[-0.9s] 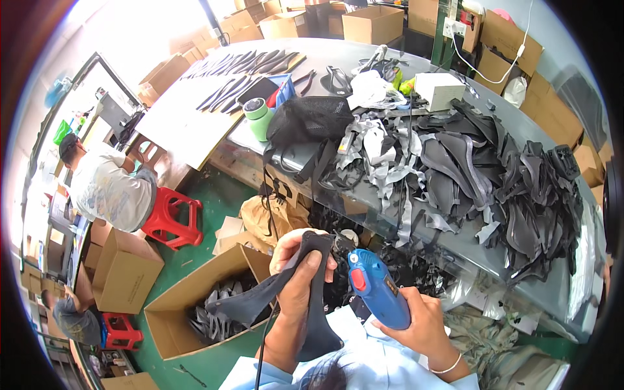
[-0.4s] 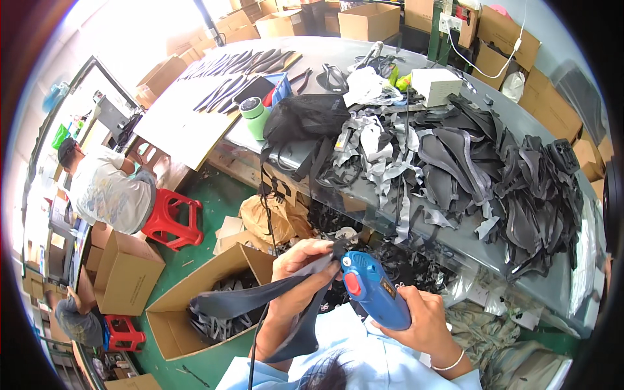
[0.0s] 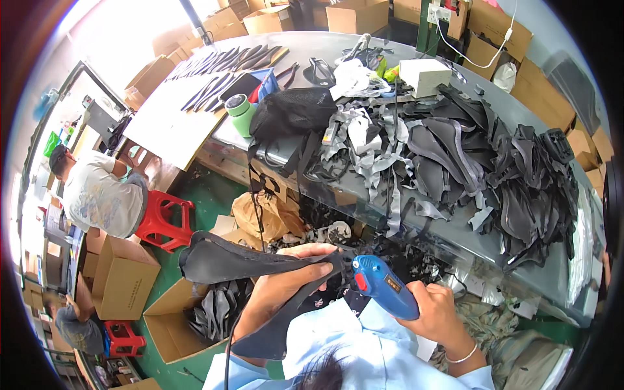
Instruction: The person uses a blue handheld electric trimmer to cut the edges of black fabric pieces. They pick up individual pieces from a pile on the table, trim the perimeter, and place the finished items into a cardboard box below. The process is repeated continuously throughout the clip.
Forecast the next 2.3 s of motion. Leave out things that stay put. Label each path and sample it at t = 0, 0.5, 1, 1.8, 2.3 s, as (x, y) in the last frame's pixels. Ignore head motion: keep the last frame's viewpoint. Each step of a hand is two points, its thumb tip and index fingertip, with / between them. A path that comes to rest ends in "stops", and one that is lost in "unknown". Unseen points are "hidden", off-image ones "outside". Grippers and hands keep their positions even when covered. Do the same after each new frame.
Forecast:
blue electric trimmer: (384, 287) (373, 298) (355, 303) (361, 293) (358, 292)
black fabric piece: (273, 265) (264, 259) (266, 263) (279, 264) (280, 277)
left hand: (329, 267)/(333, 252) (333, 283)/(342, 271) (337, 279)/(343, 265) (285, 267)/(265, 240) (299, 271)/(286, 245)
right hand: (397, 311)/(408, 292) (392, 318)/(402, 303) (369, 327)/(381, 308) (365, 321)/(380, 300) (360, 323)/(377, 300)

